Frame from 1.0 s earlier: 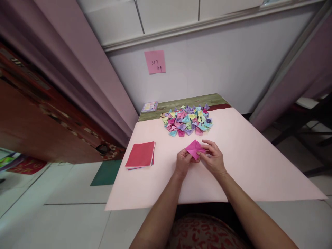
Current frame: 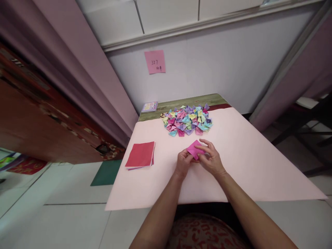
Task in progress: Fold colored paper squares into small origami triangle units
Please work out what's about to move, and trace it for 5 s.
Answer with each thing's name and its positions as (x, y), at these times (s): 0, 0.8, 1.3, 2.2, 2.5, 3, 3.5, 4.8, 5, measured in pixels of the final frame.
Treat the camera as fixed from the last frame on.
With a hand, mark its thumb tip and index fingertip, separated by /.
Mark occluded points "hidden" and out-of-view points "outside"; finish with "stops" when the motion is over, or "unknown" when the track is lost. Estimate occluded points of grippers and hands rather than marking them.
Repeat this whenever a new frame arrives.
magenta origami paper: (195, 149) (198, 154) (195, 151) (193, 150) (196, 150) (197, 155) (202, 156) (196, 151) (195, 151)
left hand: (197, 155)/(197, 150) (193, 150)/(193, 153) (198, 153)/(193, 151) (195, 152)/(190, 148) (199, 155)/(194, 147) (194, 151)/(198, 153) (200, 158)/(200, 158) (194, 153)/(195, 151) (193, 152)/(195, 152)
right hand: (200, 153)/(196, 146) (197, 154)/(196, 155) (200, 151)/(199, 147) (198, 152)/(197, 151) (200, 152)/(199, 153) (200, 153)/(200, 157) (202, 152)/(203, 158) (200, 153)/(198, 151) (201, 152)/(198, 153)

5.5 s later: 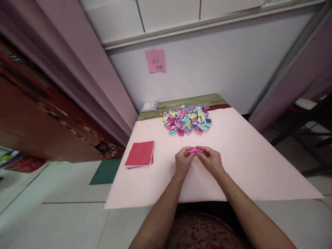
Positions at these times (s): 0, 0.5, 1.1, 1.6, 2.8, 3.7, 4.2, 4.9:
right hand: (197, 153)/(197, 148) (197, 153)/(196, 153) (198, 152)/(197, 149) (198, 151)/(195, 149) (199, 154)/(201, 154) (197, 155)/(197, 150) (197, 155)/(196, 147) (196, 155)/(194, 151)

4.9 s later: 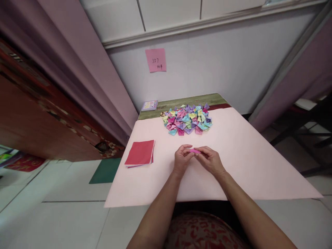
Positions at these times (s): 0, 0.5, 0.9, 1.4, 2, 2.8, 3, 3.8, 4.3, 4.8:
magenta origami paper: (194, 151) (196, 152) (196, 152) (196, 155) (197, 146) (203, 146) (199, 149) (189, 154) (192, 158) (195, 156)
left hand: (196, 154)/(192, 147) (196, 152)/(195, 152) (196, 152)/(195, 153) (196, 153)/(195, 157) (182, 146)/(179, 140) (197, 148)/(190, 140) (201, 151)/(198, 144) (187, 153)/(191, 154) (189, 156)/(192, 157) (187, 155)/(190, 156)
right hand: (196, 154)/(194, 150) (198, 153)/(197, 152) (197, 153)/(197, 152) (198, 154)/(196, 156) (213, 144)/(208, 139) (206, 142)/(205, 143) (202, 146)/(202, 147) (193, 153)/(192, 155) (195, 157)/(194, 157) (204, 156)/(202, 157)

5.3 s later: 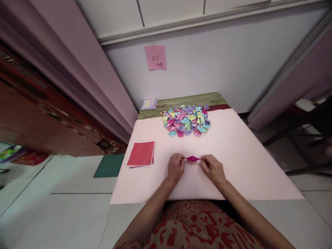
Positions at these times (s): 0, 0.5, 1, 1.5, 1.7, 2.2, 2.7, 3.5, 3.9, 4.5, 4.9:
magenta origami paper: (192, 158) (191, 157) (192, 155) (192, 154) (193, 156) (194, 155) (197, 154) (194, 137) (194, 132) (195, 123) (195, 123)
left hand: (182, 160)/(185, 160) (185, 159)/(188, 152) (191, 156)/(191, 156) (192, 157)/(191, 157) (193, 156)/(191, 157) (194, 155)/(193, 159) (195, 155)/(194, 158) (192, 136)/(193, 139) unknown
right hand: (204, 162)/(202, 161) (203, 161)/(200, 154) (197, 158)/(195, 158) (199, 159)/(195, 159) (198, 157)/(196, 158) (199, 157)/(196, 157) (201, 156)/(198, 154) (205, 154)/(201, 153) (204, 154)/(200, 153) stops

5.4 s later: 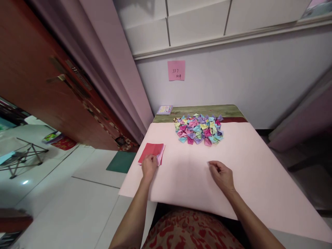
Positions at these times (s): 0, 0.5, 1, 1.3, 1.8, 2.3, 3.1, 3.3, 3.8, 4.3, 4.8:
red paper square: (151, 153) (149, 151) (181, 146) (205, 160) (203, 158) (203, 160) (206, 168) (206, 167) (205, 166) (209, 169) (209, 168)
left hand: (155, 157)/(157, 159) (154, 153)/(152, 155) (183, 156)/(186, 156) (200, 173)/(204, 171) (195, 167)/(199, 165) (201, 172)/(204, 165) (194, 176)/(201, 171) (193, 174)/(200, 171) (200, 176)/(199, 178) (203, 182)/(205, 172) (200, 167)/(198, 155)
right hand: (212, 166)/(210, 164) (212, 165)/(210, 164) (214, 164)/(215, 156) (215, 167)/(215, 153) (215, 167)/(210, 161) (211, 168)/(206, 165) (223, 181)/(214, 168) (221, 179)/(214, 169) (220, 182)/(214, 172) (216, 181)/(211, 178) (221, 175)/(221, 175)

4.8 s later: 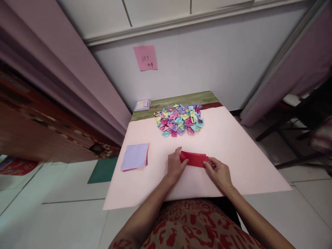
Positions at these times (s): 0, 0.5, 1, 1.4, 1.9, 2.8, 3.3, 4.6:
red paper square: (194, 159) (193, 159) (191, 150) (187, 147) (191, 142) (195, 150) stops
left hand: (186, 159)/(182, 148) (190, 166)/(193, 165) (189, 152)/(190, 152) (188, 147)/(187, 146) (192, 146)/(192, 144) (190, 146)/(191, 148) (192, 152)/(193, 150) (192, 151)/(192, 152)
right hand: (205, 162)/(205, 162) (199, 160)/(204, 160) (196, 154)/(196, 155) (201, 157)/(197, 147) (202, 149)/(204, 148) (198, 153)/(197, 155) (196, 160)/(203, 144) (196, 161)/(193, 154)

